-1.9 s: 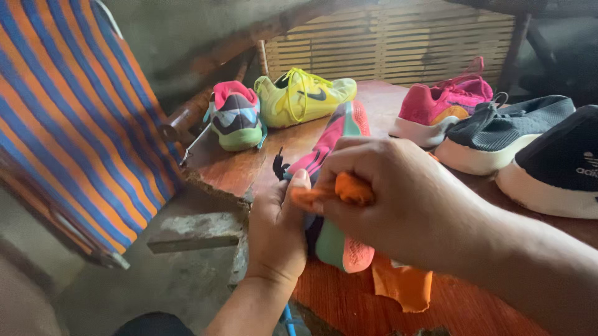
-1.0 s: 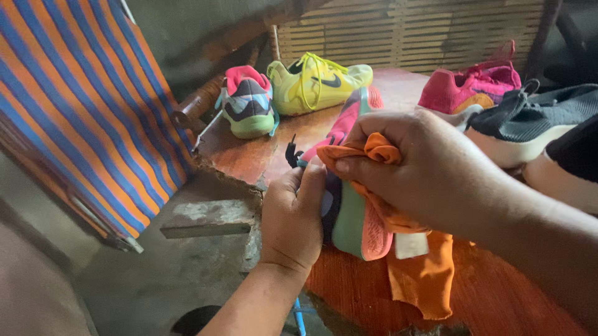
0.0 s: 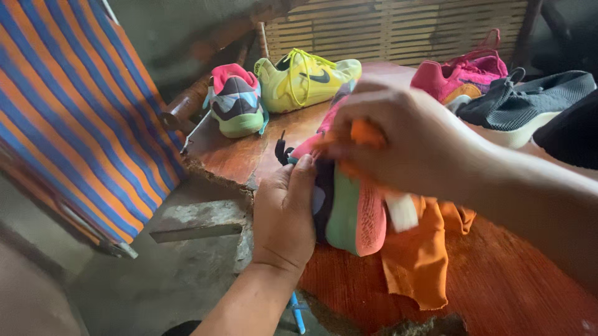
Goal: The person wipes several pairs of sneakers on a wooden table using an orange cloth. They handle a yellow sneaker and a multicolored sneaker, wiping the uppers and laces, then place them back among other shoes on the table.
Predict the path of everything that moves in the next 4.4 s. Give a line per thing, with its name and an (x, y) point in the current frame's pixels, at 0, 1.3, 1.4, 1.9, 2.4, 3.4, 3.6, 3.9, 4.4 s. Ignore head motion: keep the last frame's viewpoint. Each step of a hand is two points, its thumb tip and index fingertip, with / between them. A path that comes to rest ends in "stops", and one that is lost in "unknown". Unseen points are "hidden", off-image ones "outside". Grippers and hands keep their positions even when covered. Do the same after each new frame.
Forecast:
orange cloth: (416, 229) (416, 205) (415, 201) (408, 191) (409, 190) (413, 211) (408, 209) (378, 233) (407, 187)
pink and teal sneaker with black laces: (341, 182) (403, 63) (409, 59) (418, 43) (394, 70) stops
yellow Nike sneaker: (305, 81) (305, 81) (305, 81) (305, 81) (319, 67) (351, 137) (344, 143) (300, 165) (308, 155)
left hand: (306, 162)/(322, 190) (377, 76)/(374, 68) (387, 71)/(381, 66) (405, 52)/(399, 64) (310, 80)/(290, 54) (350, 128)/(335, 122) (352, 133)/(328, 137) (260, 113)/(262, 137) (255, 118)/(259, 147)
right hand: (339, 159)/(346, 145) (401, 130)/(405, 123) (401, 128)/(405, 123) (398, 132)/(405, 126) (397, 135)/(401, 131) (407, 144)/(412, 137) (403, 133)/(401, 134) (328, 153)/(336, 138) (366, 75)/(376, 74)

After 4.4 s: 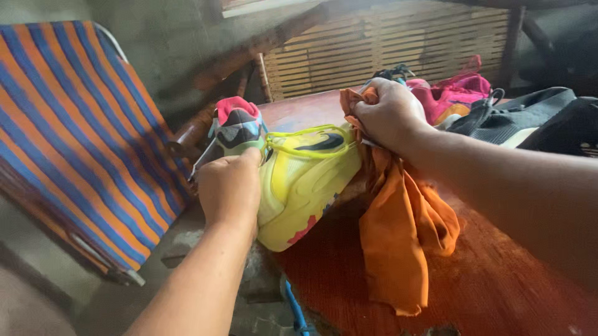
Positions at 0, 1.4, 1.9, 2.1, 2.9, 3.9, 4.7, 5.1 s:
orange cloth: (400, 205) (388, 206) (378, 261) (384, 199) (375, 193) (368, 225) (357, 270) (370, 215)
yellow Nike sneaker: (304, 182) (303, 182) (290, 185) (302, 179) (298, 179) (297, 185) (296, 169) (306, 182)
left hand: (254, 149)/(259, 176) (248, 150)/(253, 173) (246, 151)/(250, 172) (244, 152)/(249, 174) (240, 153)/(248, 174) (244, 151)/(245, 173) (245, 150)/(251, 174) (255, 153)/(260, 178)
right hand: (353, 104)/(363, 103) (344, 106)/(353, 98) (321, 192)/(314, 166) (360, 107)/(369, 104) (362, 107)/(374, 109) (340, 135)/(345, 128) (306, 198)/(305, 182) (351, 110)/(359, 108)

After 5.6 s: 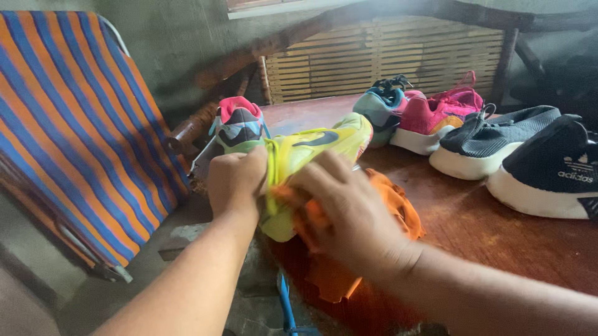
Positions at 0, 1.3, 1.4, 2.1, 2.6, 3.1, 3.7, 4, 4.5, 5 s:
orange cloth: (388, 210) (382, 229) (375, 232) (393, 212) (407, 197) (397, 221) (407, 201) (406, 202) (403, 207) (386, 218)
yellow Nike sneaker: (304, 161) (317, 199) (310, 201) (311, 189) (336, 172) (328, 183) (338, 171) (329, 177) (330, 180) (326, 194)
left hand: (259, 148)/(265, 173) (257, 176)/(266, 194) (257, 180)/(267, 197) (304, 218)/(255, 162) (342, 184)/(264, 139) (339, 212)/(273, 159) (344, 204)/(268, 154) (340, 206)/(265, 155) (338, 209)/(265, 157) (338, 217)/(273, 173)
right hand: (311, 215)/(302, 191) (394, 154)/(396, 169) (389, 162)/(392, 172) (367, 116)/(366, 122) (372, 104)/(378, 106) (323, 145)/(321, 137) (399, 101)/(398, 104) (327, 135)/(350, 134) (330, 144)/(346, 144) (276, 178)/(281, 161)

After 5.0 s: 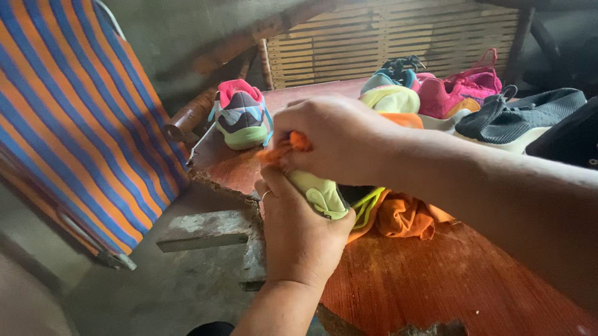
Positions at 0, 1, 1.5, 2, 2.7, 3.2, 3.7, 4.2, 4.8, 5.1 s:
orange cloth: (400, 207) (412, 194) (412, 191) (420, 209) (411, 194) (406, 210) (410, 201) (410, 198) (391, 209) (404, 202)
yellow Nike sneaker: (336, 182) (340, 164) (342, 160) (343, 174) (340, 163) (324, 163) (331, 151) (329, 149) (321, 176) (330, 165)
left hand: (348, 206)/(280, 161) (350, 200)/(271, 145) (351, 198)/(273, 143) (357, 212)/(273, 147) (343, 202)/(273, 137) (328, 195)/(276, 146) (334, 188)/(271, 146) (340, 188)/(272, 144) (339, 198)/(267, 142) (341, 202)/(275, 146)
right hand: (285, 166)/(289, 148) (333, 116)/(354, 109) (363, 89)/(383, 86) (353, 129)/(356, 119) (390, 105)/(391, 93) (350, 113)/(362, 111) (383, 93)/(388, 86) (407, 92)/(415, 88) (314, 161)/(304, 149) (340, 112)/(352, 108)

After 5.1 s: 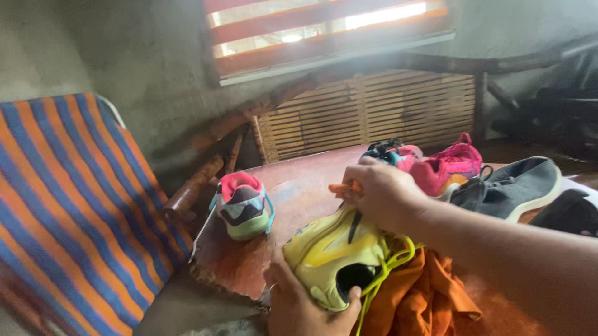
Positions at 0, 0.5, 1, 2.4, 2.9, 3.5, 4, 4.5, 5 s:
orange cloth: (419, 285) (418, 283) (415, 286) (416, 286) (417, 276) (416, 283) (418, 279) (418, 271) (409, 294)
left hand: (355, 291)/(282, 237) (353, 291)/(275, 238) (352, 291)/(279, 246) (346, 289)/(280, 243) (352, 289)/(285, 241) (348, 287)/(287, 246) (351, 290)/(285, 244) (352, 290)/(289, 243) (345, 285)/(286, 254)
right hand: (340, 195)/(351, 189) (348, 213)/(344, 207) (305, 214)/(335, 210) (319, 209)/(334, 200) (308, 223)/(328, 214) (293, 224)/(303, 218) (321, 215)/(334, 211) (340, 205)/(341, 202) (289, 246)/(299, 229)

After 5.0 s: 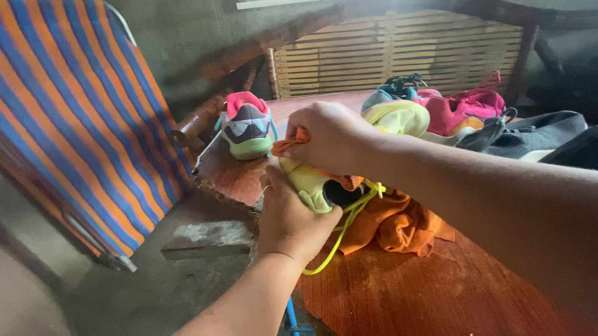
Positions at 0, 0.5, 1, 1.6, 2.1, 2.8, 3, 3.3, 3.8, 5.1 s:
orange cloth: (397, 217) (401, 217) (406, 210) (407, 212) (404, 212) (408, 207) (408, 209) (404, 215) (416, 195) (424, 192)
yellow Nike sneaker: (336, 173) (335, 172) (334, 174) (333, 173) (334, 171) (335, 170) (333, 171) (332, 181) (338, 169) (345, 163)
left hand: (336, 203)/(283, 167) (336, 206)/(284, 156) (337, 204)/(286, 159) (336, 205)/(282, 152) (338, 208)/(285, 154) (338, 206)/(287, 157) (338, 206)/(286, 159) (336, 206)/(285, 164) (339, 208)/(287, 157) (340, 207)/(288, 155)
right hand: (287, 157)/(299, 144) (302, 139)/(319, 136) (305, 152)/(315, 138) (299, 156)/(310, 146) (319, 145)/(333, 135) (336, 122)/(348, 123) (317, 136)/(328, 132) (293, 168)/(292, 154) (360, 108)/(365, 104) (401, 104)/(393, 97)

